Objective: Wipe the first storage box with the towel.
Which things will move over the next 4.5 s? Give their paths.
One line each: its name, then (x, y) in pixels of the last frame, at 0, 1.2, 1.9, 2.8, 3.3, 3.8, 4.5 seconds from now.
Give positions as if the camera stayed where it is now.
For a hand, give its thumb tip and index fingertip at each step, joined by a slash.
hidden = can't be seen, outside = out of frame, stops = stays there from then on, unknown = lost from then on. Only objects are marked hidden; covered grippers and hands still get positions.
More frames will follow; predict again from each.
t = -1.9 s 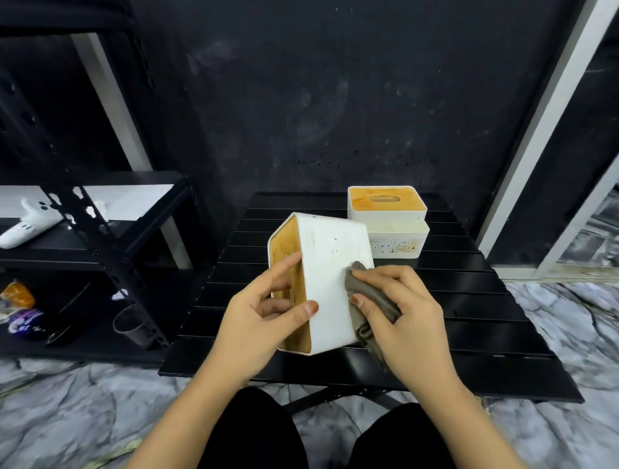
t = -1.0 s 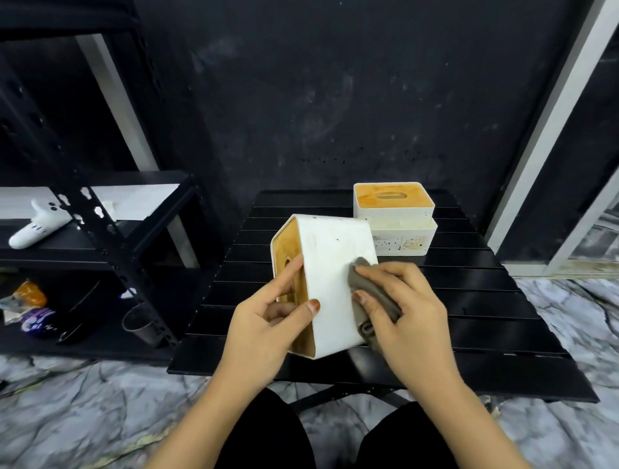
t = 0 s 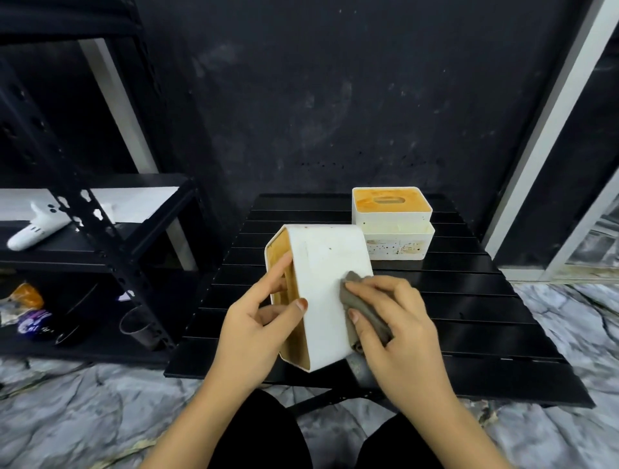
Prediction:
white tissue box with wooden lid: (319, 294) (320, 302) (323, 301) (319, 299) (317, 310) (328, 323) (333, 325)
gray towel: (362, 311) (336, 273) (340, 310) (362, 279) (366, 306) (362, 283) (348, 289)
left hand: (300, 303)/(295, 252) (311, 313)/(305, 259) (314, 320)/(303, 264) (310, 312)/(299, 259) (306, 303)/(275, 239) (332, 318)/(295, 248) (332, 330)/(311, 255)
right hand: (352, 308)/(346, 278) (329, 265)/(319, 236) (336, 308)/(326, 278) (352, 268)/(349, 238) (356, 302)/(352, 269) (356, 274)/(345, 243) (340, 279)/(322, 248)

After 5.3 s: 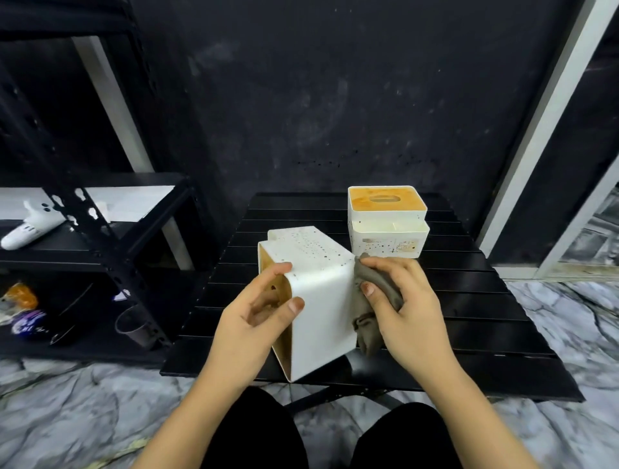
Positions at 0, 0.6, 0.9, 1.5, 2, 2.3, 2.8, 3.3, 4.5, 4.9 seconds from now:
white tissue box with wooden lid: (309, 298) (301, 287) (306, 276) (307, 277) (310, 278) (317, 275) (315, 277) (310, 275) (312, 280) (314, 289)
gray towel: (372, 300) (344, 305) (340, 314) (362, 311) (383, 319) (360, 324) (335, 313) (335, 312) (378, 314) (336, 324)
left hand: (312, 301)/(297, 267) (302, 297)/(289, 255) (321, 325)/(302, 256) (319, 334)/(300, 265) (318, 329)/(298, 267) (333, 333)/(315, 267) (331, 337)/(313, 272) (316, 335)/(301, 271) (323, 342)/(294, 255) (324, 348)/(304, 265)
right hand: (365, 285)/(359, 259) (337, 294)/(322, 269) (333, 311)/(314, 285) (353, 307)/(335, 285) (374, 302)/(360, 279) (351, 316)/(333, 291) (327, 310)/(306, 284) (328, 302)/(309, 283) (367, 296)/(356, 272) (329, 320)/(311, 294)

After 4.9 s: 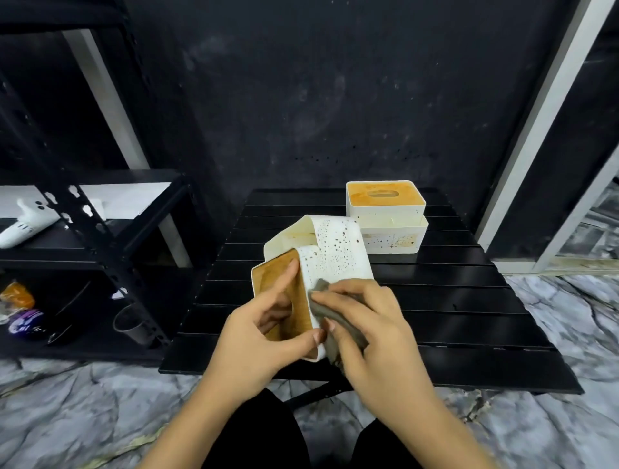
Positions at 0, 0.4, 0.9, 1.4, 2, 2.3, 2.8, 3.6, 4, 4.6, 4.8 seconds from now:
white tissue box with wooden lid: (312, 284) (311, 283) (311, 286) (312, 288) (308, 283) (305, 281) (298, 276) (307, 300) (309, 300) stops
gray towel: (336, 319) (333, 308) (330, 282) (341, 284) (334, 311) (355, 309) (357, 289) (332, 296) (331, 289) (353, 270) (333, 268)
left hand: (324, 344)/(303, 260) (327, 346)/(304, 260) (328, 349)/(308, 262) (330, 353)/(311, 265) (309, 309)/(292, 252) (297, 304)/(283, 249) (284, 296)/(271, 242) (309, 316)/(290, 264) (305, 320)/(294, 262) (313, 317)/(299, 261) (320, 318)/(302, 261)
right hand: (328, 316)/(310, 290) (330, 301)/(310, 277) (330, 275)/(307, 251) (339, 274)/(318, 249) (329, 306)/(312, 282) (350, 300)/(335, 276) (349, 271)/(339, 246) (330, 302)/(312, 272) (331, 292)/(313, 265) (353, 262)/(340, 235) (335, 273)/(318, 243)

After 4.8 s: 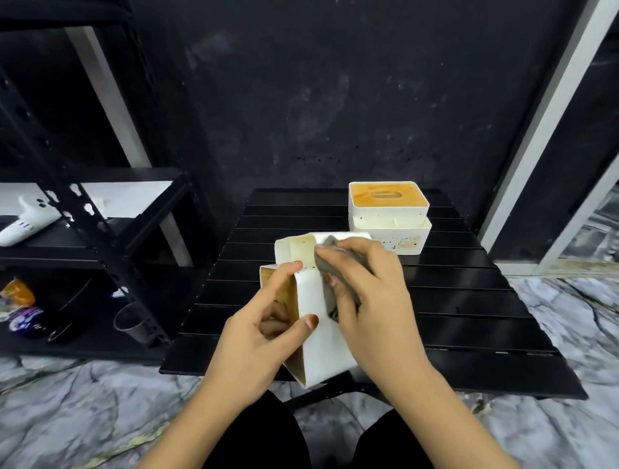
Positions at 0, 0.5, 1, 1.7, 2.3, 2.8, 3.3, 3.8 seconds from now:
white tissue box with wooden lid: (317, 305) (320, 302) (308, 293) (311, 298) (313, 300) (313, 306) (324, 311) (319, 302)
gray towel: (338, 271) (372, 277) (345, 331) (332, 294) (368, 282) (357, 318) (384, 279) (388, 302)
left hand: (324, 321)/(306, 263) (316, 315)/(295, 262) (304, 302)/(275, 253) (313, 302)/(300, 256) (305, 310)/(295, 260) (309, 316)/(299, 279) (304, 343)/(302, 296) (282, 349)/(296, 312)
right hand: (339, 275)/(322, 245) (367, 261)/(356, 233) (344, 331)/(330, 300) (327, 289)/(309, 265) (364, 268)/(352, 241) (355, 320)/(341, 288) (371, 260)/(352, 239) (364, 285)/(340, 276)

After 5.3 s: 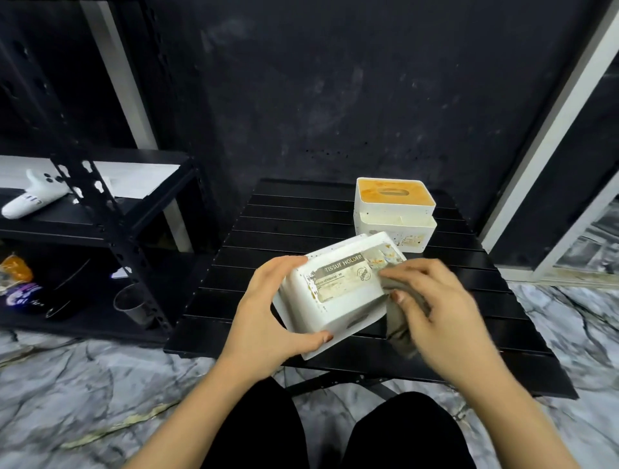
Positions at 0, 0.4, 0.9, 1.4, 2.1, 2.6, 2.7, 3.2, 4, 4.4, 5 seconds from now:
white tissue box with wooden lid: (337, 293) (345, 293) (346, 292) (349, 290) (366, 290) (372, 289) (372, 288) (356, 288) (345, 288) (345, 291) (333, 284)
gray towel: (403, 312) (419, 315) (360, 342) (381, 327) (395, 306) (402, 306) (407, 306) (401, 306) (363, 289) (346, 290) (383, 294)
left hand: (331, 340)/(315, 261) (340, 354)/(323, 268) (342, 350)/(316, 271) (353, 347)/(341, 253) (368, 350)/(376, 262) (374, 346)/(384, 255) (376, 351)/(380, 256) (356, 347)/(351, 257) (336, 343)/(326, 256) (336, 353)/(330, 265) (342, 332)/(326, 251)
right hand: (396, 294)/(374, 275) (412, 298)/(395, 275) (352, 331)/(331, 305) (364, 304)/(340, 281) (390, 289)/(362, 276) (392, 273)/(365, 262) (397, 274)/(371, 255) (387, 275)/(368, 259) (358, 274)/(337, 263) (350, 281)/(320, 269) (378, 258)/(362, 245)

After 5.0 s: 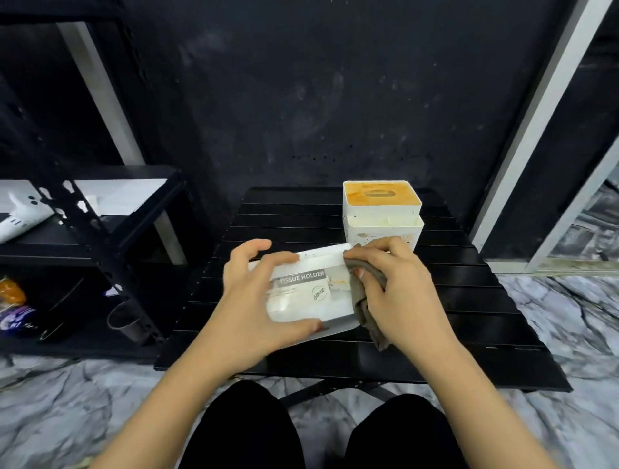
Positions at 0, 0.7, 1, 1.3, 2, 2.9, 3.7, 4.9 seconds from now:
gray towel: (367, 299) (356, 295) (357, 296) (370, 278) (382, 283) (356, 341) (350, 345) (371, 306)
left hand: (324, 340)/(306, 259) (322, 323)/(307, 256) (321, 318)/(308, 250) (315, 314)/(309, 244) (301, 309)/(317, 243) (327, 308)/(322, 253) (319, 294)/(324, 256) (341, 280)/(330, 253)
right hand: (360, 263)/(344, 250) (358, 283)/(339, 267) (360, 286)/(341, 272) (365, 255)/(346, 242) (369, 259)/(354, 243) (342, 316)/(328, 295) (334, 338)/(309, 329) (359, 293)/(349, 277)

